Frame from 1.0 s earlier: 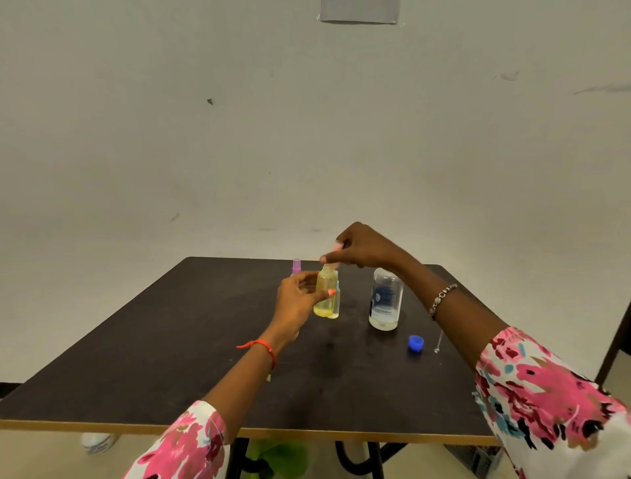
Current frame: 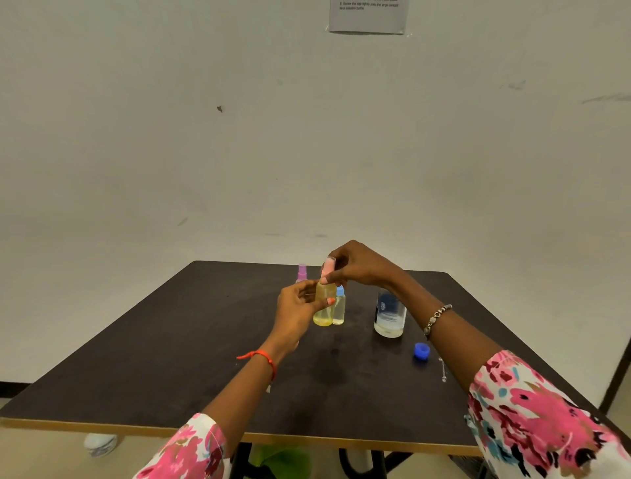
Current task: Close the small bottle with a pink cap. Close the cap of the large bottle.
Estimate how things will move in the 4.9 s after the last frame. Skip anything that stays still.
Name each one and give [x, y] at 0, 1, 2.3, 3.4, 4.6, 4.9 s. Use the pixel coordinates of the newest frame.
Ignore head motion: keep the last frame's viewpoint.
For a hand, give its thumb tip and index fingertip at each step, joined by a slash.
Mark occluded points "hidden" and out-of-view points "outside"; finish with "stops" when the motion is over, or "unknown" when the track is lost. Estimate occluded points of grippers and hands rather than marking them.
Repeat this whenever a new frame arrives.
small spray bottle with yellow liquid: [324, 304] [316, 305] [290, 309] [263, 304] [263, 313] [263, 313]
pink spray cap: [328, 268] [319, 269] [294, 273] [264, 278] [262, 287] [262, 287]
left hand: [333, 299]/[324, 281] [323, 297]/[315, 280] [298, 297]/[294, 286] [282, 352]/[252, 326] [333, 348]/[316, 340] [397, 324]/[382, 315]
right hand: [322, 279]/[328, 277] [308, 278]/[325, 283] [277, 275]/[299, 291] [253, 286]/[266, 289] [393, 346]/[400, 325] [422, 361]/[420, 349]

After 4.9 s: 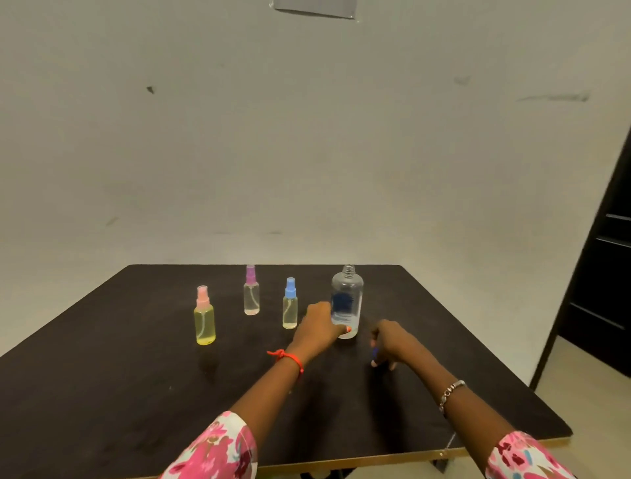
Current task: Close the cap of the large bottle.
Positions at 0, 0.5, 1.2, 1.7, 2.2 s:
blue screw cap: [376, 351] [362, 257] [349, 264] stops
left hand: [350, 327]/[335, 318] [366, 291]/[330, 265] [357, 288]/[341, 270] stops
right hand: [376, 362]/[374, 351] [356, 264]/[359, 252] [343, 273]/[350, 268] [336, 247]/[360, 270] [337, 267]/[352, 270]

